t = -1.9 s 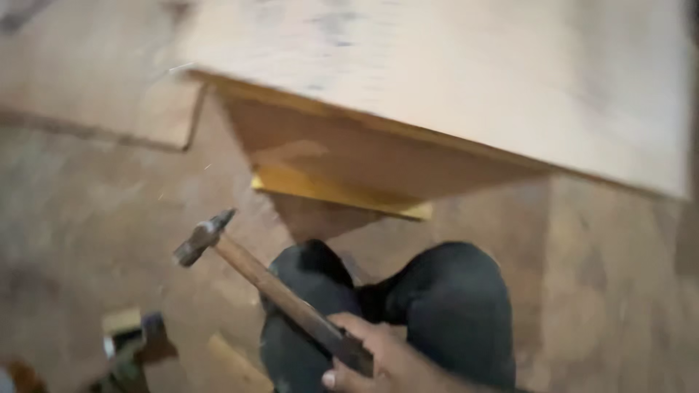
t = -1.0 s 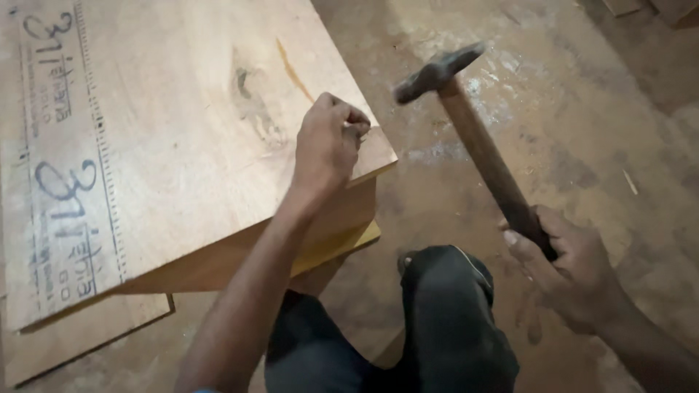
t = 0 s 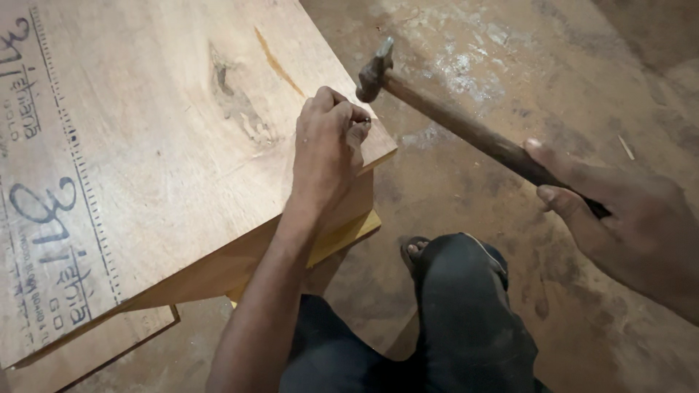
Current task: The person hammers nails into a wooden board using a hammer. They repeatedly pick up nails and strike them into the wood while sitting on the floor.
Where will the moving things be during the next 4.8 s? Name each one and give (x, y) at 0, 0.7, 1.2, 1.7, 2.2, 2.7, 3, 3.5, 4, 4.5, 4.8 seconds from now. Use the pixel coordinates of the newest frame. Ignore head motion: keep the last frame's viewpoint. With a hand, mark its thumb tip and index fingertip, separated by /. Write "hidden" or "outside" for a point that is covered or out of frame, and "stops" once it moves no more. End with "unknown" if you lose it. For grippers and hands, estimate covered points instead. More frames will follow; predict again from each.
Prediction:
wooden-handled hammer: (464, 129) (488, 147) (465, 155) (456, 134) (435, 131) (456, 124) (460, 106) (453, 111) (319, 126) (73, 234) (81, 193)
left hand: (364, 126)/(363, 119) (381, 145)/(366, 133) (382, 161)/(376, 148) (375, 167)/(358, 165) (372, 169)/(347, 178) (372, 166)/(349, 173) (372, 166)/(351, 175) (364, 170)/(350, 176) (277, 289)/(279, 284) outside outside
right hand: (541, 202)/(533, 148) (544, 209)/(543, 180) (532, 212)/(528, 169) (539, 209)/(524, 167) (535, 206)/(517, 161) (532, 204)/(524, 176) (534, 197)/(530, 144) (529, 205)/(527, 155) (415, 196)/(409, 145) (105, 231)/(106, 214) (133, 193)/(129, 177)

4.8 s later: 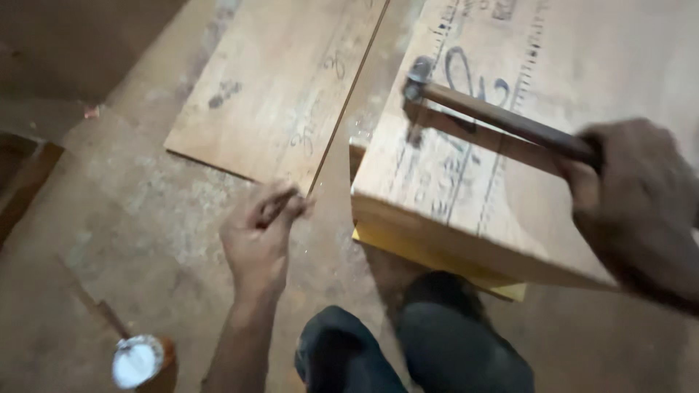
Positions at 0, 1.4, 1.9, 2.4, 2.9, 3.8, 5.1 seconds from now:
wooden-handled hammer: (513, 122) (642, 134) (434, 327) (271, 235) (268, 231) (293, 156) (261, 193)
left hand: (300, 205)/(300, 196) (479, 126)/(526, 136) (400, 169)/(398, 186) (401, 194)/(397, 204) (393, 188)/(389, 194) (387, 192)/(385, 192) (380, 135)/(378, 136)
right hand: (569, 167)/(583, 153) (645, 174)/(676, 178) (414, 323)/(402, 324) (235, 209)/(252, 211) (232, 194)/(247, 211) (250, 153)/(264, 168) (178, 166)/(200, 178)

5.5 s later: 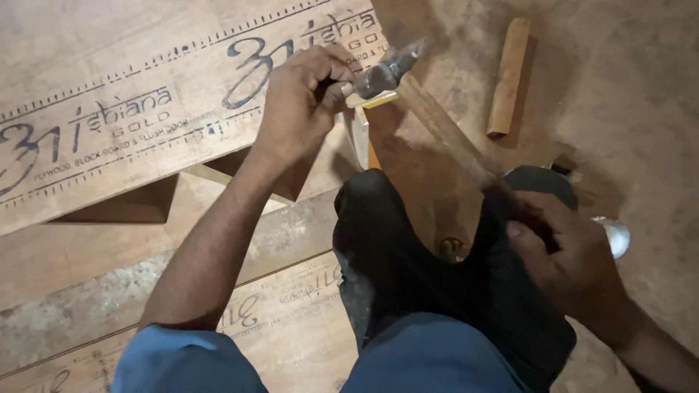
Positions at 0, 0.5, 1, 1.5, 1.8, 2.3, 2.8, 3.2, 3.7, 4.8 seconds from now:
wooden-handled hammer: (453, 142) (453, 121) (444, 113) (498, 91) (474, 111) (472, 153) (456, 84) (458, 100) (452, 106) (444, 125)
left hand: (345, 85)/(347, 85) (347, 84)/(347, 80) (346, 87)/(350, 84) (345, 89)/(348, 86) (342, 88)/(353, 76) (395, 43)/(403, 42) (405, 41)/(423, 27) (405, 69)/(431, 52) (403, 62)/(459, 29) (394, 63)/outside
right hand: (513, 228)/(512, 201) (518, 208)/(517, 183) (522, 199)/(522, 147) (528, 202)/(532, 143) (531, 208)/(537, 160) (481, 226)/(486, 195) (464, 168)/(459, 146) (465, 169)/(459, 152) (460, 176)/(459, 156) (521, 216)/(524, 166)

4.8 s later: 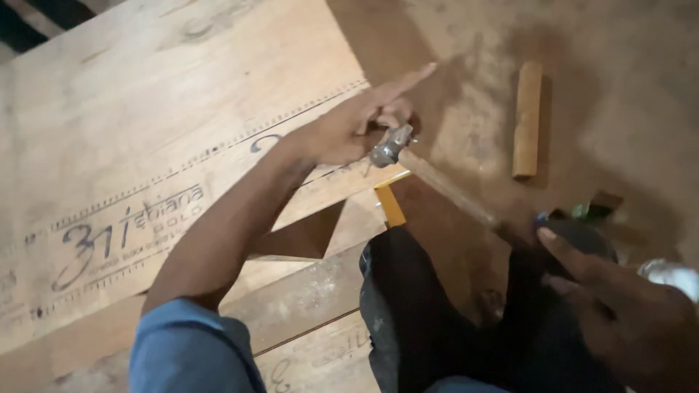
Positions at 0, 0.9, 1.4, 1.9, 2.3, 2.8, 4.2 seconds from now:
wooden-handled hammer: (459, 199) (610, 120) (447, 208) (479, 174) (516, 173) (432, 214) (474, 157)
left hand: (400, 149)/(428, 77) (390, 140)/(429, 69) (391, 149)/(433, 73) (374, 104)/(385, 22) (380, 101)/(380, 30) (375, 94)/(375, 31) (382, 75)/(380, 33)
right hand: (555, 292)/(549, 239) (536, 279)/(520, 223) (536, 286)/(521, 234) (550, 274)/(544, 238) (535, 280)/(531, 238) (524, 290)/(493, 238) (477, 193)/(479, 169)

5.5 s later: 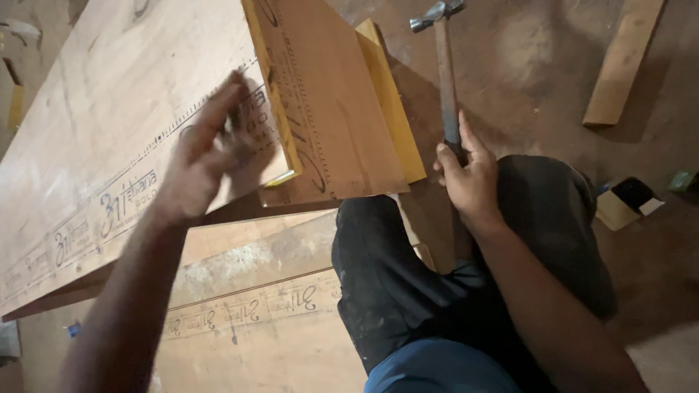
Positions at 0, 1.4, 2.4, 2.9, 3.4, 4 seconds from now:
wooden-handled hammer: (448, 104) (403, 176) (419, 215) (420, 202) (417, 214) (399, 274)
bunch of metal nails: hidden hidden hidden hidden (693, 178) (173, 122)
left hand: (253, 151)/(229, 84) (399, 267)/(391, 251) (406, 277)/(394, 264) (410, 275)/(405, 267) (424, 263)/(453, 231) (408, 334)/(423, 315)
right hand: (440, 148)/(459, 112) outside (694, 182)/outside outside (692, 178)/outside (203, 106)/(198, 97)

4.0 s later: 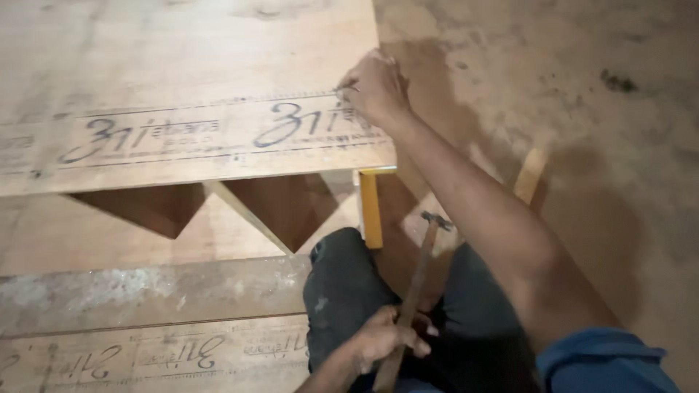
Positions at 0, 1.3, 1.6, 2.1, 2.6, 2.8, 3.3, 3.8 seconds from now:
wooden-handled hammer: (415, 289) (440, 204) (467, 199) (469, 199) (448, 178) (449, 168) (456, 165) (574, 131)
left hand: (419, 343)/(427, 330) (350, 82)/(355, 68) (344, 97)/(347, 97) (359, 145)/(356, 133) (357, 143)/(349, 125) (357, 143)/(347, 120) (357, 147)/(346, 120) (333, 110)/(333, 92)
right hand: (342, 96)/(341, 89) (430, 212)/(425, 209) (455, 219)/(453, 216) (493, 249)/(485, 238) (498, 239)/(505, 203) (511, 238)/(509, 191) (526, 255)/(525, 208) (529, 242)/(537, 229)

